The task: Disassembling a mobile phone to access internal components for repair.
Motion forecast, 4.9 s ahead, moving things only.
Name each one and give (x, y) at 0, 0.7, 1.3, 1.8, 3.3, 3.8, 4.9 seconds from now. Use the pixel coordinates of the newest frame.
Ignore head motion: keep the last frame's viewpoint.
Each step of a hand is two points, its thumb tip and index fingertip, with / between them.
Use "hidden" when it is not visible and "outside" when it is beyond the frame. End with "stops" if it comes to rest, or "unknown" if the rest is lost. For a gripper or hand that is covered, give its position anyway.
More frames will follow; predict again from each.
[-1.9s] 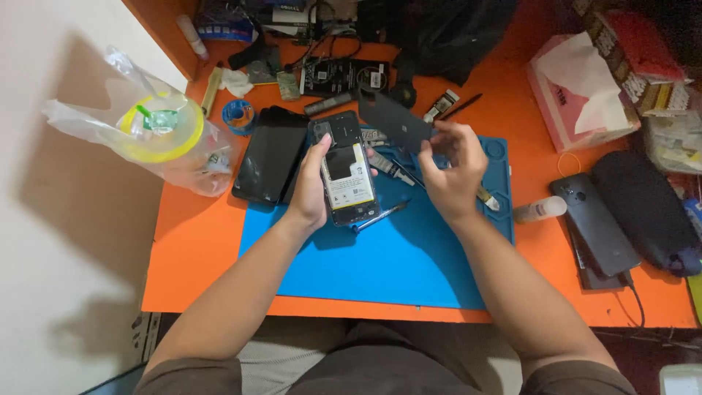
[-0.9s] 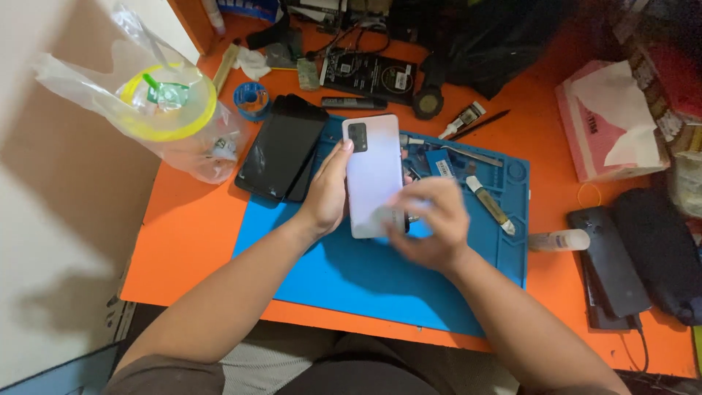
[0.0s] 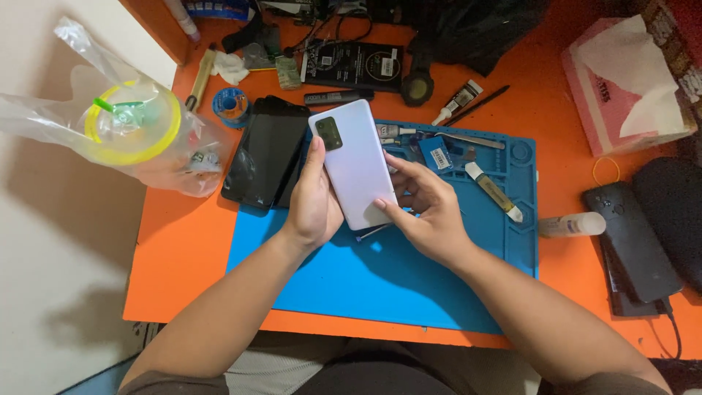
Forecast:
lavender phone body: (353, 166) (376, 207) (375, 207) (380, 231) (387, 199) (451, 150) (511, 165)
lavender phone back cover: (353, 165) (376, 207) (375, 207) (380, 231) (387, 199) (451, 150) (511, 165)
small metal screwdriver: (374, 230) (374, 230) (374, 230) (374, 230) (374, 230) (374, 230) (388, 223)
gold and white pry tool: (494, 191) (494, 191) (494, 191) (494, 191) hidden hidden (422, 181)
left hand: (319, 143)/(347, 123) (358, 161)/(386, 166) (369, 168)/(400, 187) (380, 178)/(388, 184) (348, 149)/(363, 158) (367, 159)/(384, 142) (389, 238)/(388, 220)
right hand: (378, 203)/(386, 156) (429, 173)/(410, 158) (399, 179)/(390, 178) (395, 193)/(388, 201) (381, 216)/(403, 151) (428, 189)/(469, 124) (419, 204)/(428, 177)

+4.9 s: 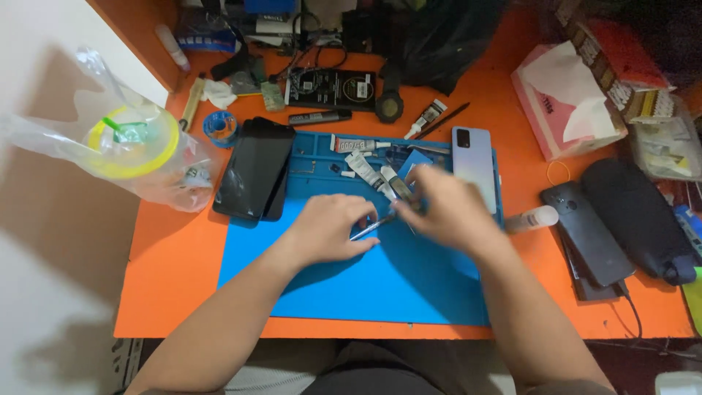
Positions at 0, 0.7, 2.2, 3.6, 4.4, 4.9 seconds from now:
dark phone with cracked screen: (253, 170) (253, 170) (349, 200) (359, 183) (298, 166) (280, 156)
small metal screwdriver: (372, 227) (353, 190) hidden (341, 188) stops
left hand: (373, 241)/(371, 224) (336, 188)/(343, 185) (356, 192)/(366, 162) (377, 191)/(315, 131) (313, 156)/(306, 152) (285, 147)/(280, 147)
right hand: (398, 208)/(405, 184) (392, 201)/(390, 189) (353, 248)/(355, 204) (389, 199)/(396, 185) (424, 173)/(412, 171) (381, 189)/(387, 174)

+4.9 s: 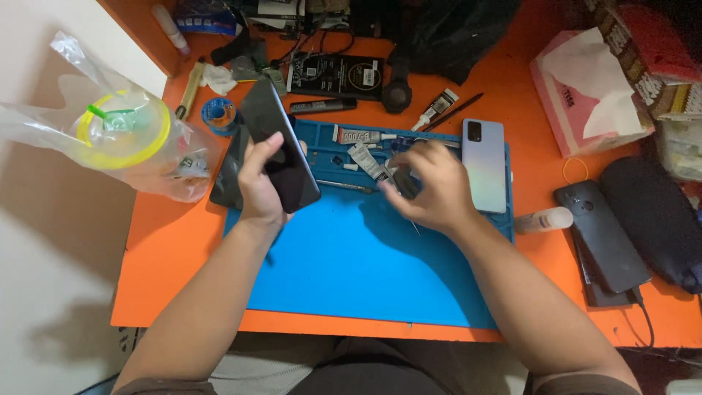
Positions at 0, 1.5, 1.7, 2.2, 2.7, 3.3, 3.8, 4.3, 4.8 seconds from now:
dark phone with cracked screen: (279, 145) (272, 143) (274, 144) (277, 145) (281, 146) (290, 150) (292, 149) (319, 171) (324, 176)
left hand: (283, 136)/(278, 136) (273, 134)/(275, 146) (272, 134)/(275, 146) (277, 136)/(275, 150) (283, 139)/(280, 144) (289, 140)/(291, 139) (307, 144)/(295, 130) (347, 183)/(326, 133) (351, 194)/(331, 144)
right hand: (385, 181)/(392, 167) (387, 185)/(380, 164) (401, 175)/(388, 163) (393, 177)/(385, 169) (394, 180)/(390, 169) (393, 180)/(389, 167) (395, 174)/(391, 168) (365, 215)/(364, 216) (366, 219)/(362, 220)

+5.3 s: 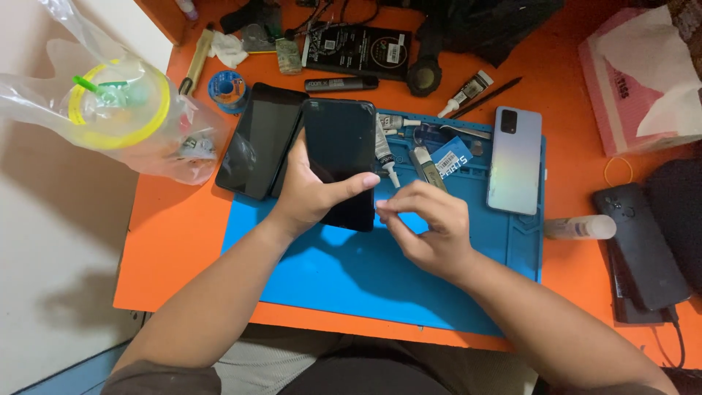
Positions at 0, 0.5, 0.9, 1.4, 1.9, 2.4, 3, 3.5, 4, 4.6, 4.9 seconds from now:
dark phone with cracked screen: (340, 165) (321, 146) (334, 153) (357, 168) (346, 159) (342, 159) (339, 157) (309, 137) (300, 131) (338, 157) (338, 157)
left hand: (374, 183)/(346, 124) (351, 146)/(322, 108) (366, 161)/(335, 113) (385, 185)/(356, 136) (377, 167)/(351, 119) (372, 165)/(353, 120) (371, 166)/(350, 120) (339, 131)/(313, 108) (330, 123)/(305, 105) (367, 162)/(342, 115) (366, 161)/(340, 108)
right hand: (381, 207)/(376, 210) (406, 152)/(405, 144) (376, 202)/(371, 202) (380, 210)/(378, 215) (377, 203)/(376, 201) (374, 204)/(371, 204) (370, 205)/(370, 207) (384, 188)/(390, 177) (401, 175)/(405, 164) (378, 205)/(365, 189) (380, 204)/(369, 191)

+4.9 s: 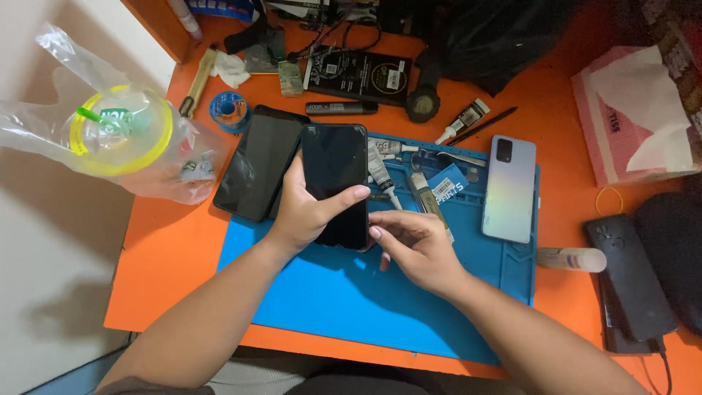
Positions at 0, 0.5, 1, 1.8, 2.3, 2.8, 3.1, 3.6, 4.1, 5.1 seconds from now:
dark phone with cracked screen: (336, 187) (338, 189) (348, 194) (358, 203) (361, 207) (368, 215) (369, 219) (368, 220) (359, 222) (346, 228)
left hand: (363, 192)/(339, 139) (369, 199)/(343, 148) (377, 204)/(355, 164) (365, 191)/(369, 176) (367, 197)/(372, 186) (376, 204)/(378, 183) (381, 209)/(382, 188) (384, 214)/(383, 192) (376, 222)/(379, 199) (365, 262)/(374, 220)
right hand: (375, 233)/(365, 220) (373, 235)/(365, 225) (371, 234)/(369, 234) (376, 238)/(380, 252) (382, 234)/(378, 230) (392, 225)/(386, 245) (399, 222)/(389, 238) (407, 216)/(399, 183) (413, 210)/(388, 207) (400, 221)/(373, 200)

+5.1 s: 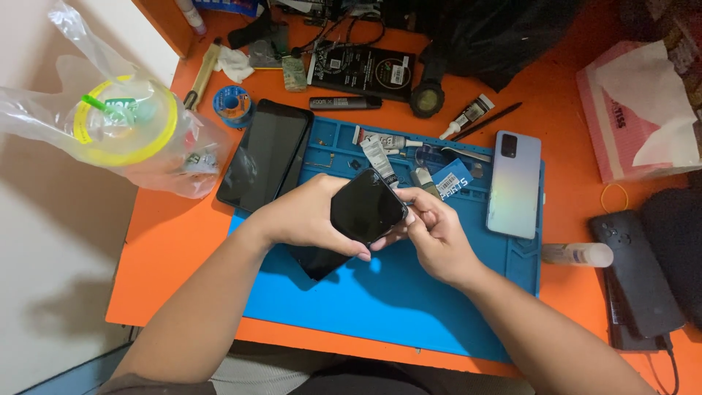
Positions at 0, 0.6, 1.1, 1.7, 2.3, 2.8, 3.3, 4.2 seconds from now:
dark phone with cracked screen: (351, 222) (351, 223) (357, 165) (357, 164) (360, 167) (345, 168) stops
left hand: (370, 255)/(379, 214) (361, 200)/(369, 202) (333, 142)/(349, 140) (336, 156)/(345, 153) (337, 164)/(346, 159) (314, 142)/(338, 145) (322, 135)/(346, 151) (383, 221)/(351, 151)
right hand: (406, 216)/(378, 194) (414, 215)/(398, 166) (410, 215)/(412, 166) (415, 200)/(408, 162) (432, 191)/(419, 161) (411, 206)/(393, 173) (399, 215)/(380, 196) (389, 226)/(387, 187)

